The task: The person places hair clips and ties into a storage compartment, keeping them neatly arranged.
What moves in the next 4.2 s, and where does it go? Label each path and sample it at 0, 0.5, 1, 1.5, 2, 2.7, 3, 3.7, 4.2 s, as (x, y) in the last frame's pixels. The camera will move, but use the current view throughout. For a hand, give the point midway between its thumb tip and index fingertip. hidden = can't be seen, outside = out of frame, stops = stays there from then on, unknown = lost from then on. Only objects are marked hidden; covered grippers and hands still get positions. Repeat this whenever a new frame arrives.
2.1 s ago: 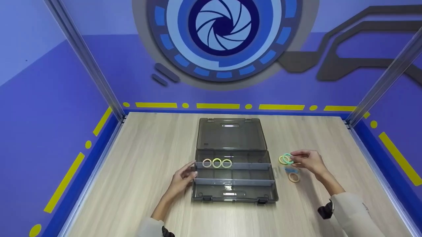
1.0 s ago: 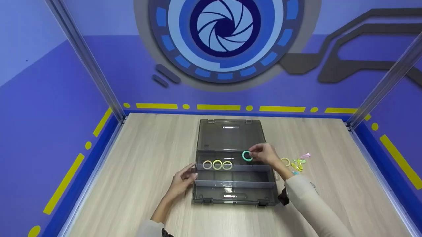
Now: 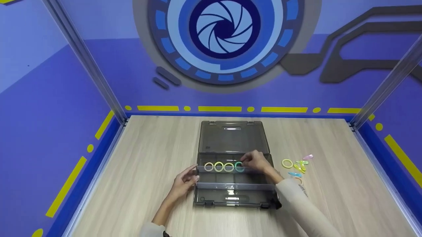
right hand: (245, 165) (251, 158) (277, 155) (298, 163) (305, 175) (304, 182) (303, 183) (304, 185) (305, 181)

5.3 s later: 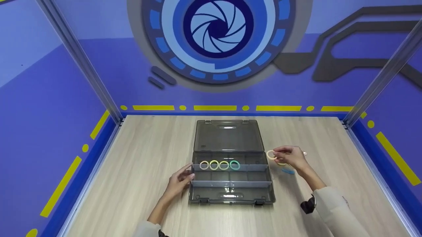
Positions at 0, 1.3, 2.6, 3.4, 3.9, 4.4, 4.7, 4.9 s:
peach hair tie: (272, 155) (250, 154) (245, 164) stops
right hand: (276, 154) (253, 153) (250, 162) (262, 154) (288, 160) (289, 162) stops

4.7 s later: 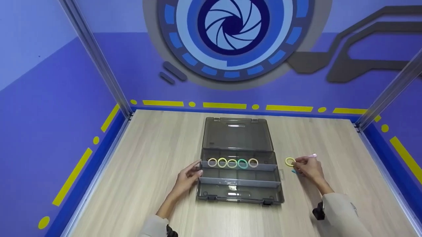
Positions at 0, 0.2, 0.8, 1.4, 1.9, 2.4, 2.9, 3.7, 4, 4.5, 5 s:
yellow hair tie: (291, 162) (292, 163) (295, 164) (299, 167) (295, 163) (284, 159) (271, 158) (263, 162) stops
right hand: (295, 164) (296, 165) (301, 164) (305, 166) (299, 162) (288, 158) (274, 157) (266, 160) (267, 161) (265, 159) (283, 158)

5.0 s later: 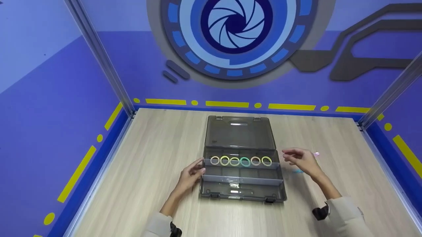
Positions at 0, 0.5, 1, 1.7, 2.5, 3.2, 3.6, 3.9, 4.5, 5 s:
blue hair clip: (298, 171) (297, 171) (297, 171) (297, 173) (298, 173) (302, 176) (301, 177) (293, 165) (255, 158) (229, 166)
right hand: (286, 156) (302, 171) (303, 175) (302, 177) (303, 177) (307, 177) (304, 180) (296, 169) (260, 163) (235, 169)

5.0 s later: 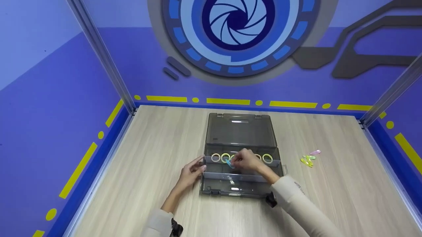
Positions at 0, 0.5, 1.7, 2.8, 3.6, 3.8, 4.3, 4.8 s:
blue hair clip: (229, 163) (220, 171) stops
right hand: (235, 166) (227, 173) (228, 172) (244, 159) (309, 157) (314, 160) (307, 165) (304, 165)

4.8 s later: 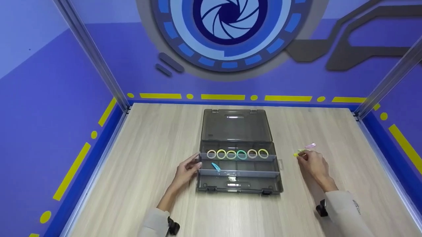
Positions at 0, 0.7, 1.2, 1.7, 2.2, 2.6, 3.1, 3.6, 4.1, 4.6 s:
yellow hair clip: (297, 155) (300, 163) (301, 162) (296, 159) (270, 149) (248, 159) (232, 164) (228, 167) stops
right hand: (300, 158) (302, 162) (301, 160) (298, 158) (273, 151) (251, 161) (236, 167) (233, 170) (232, 169) (246, 159)

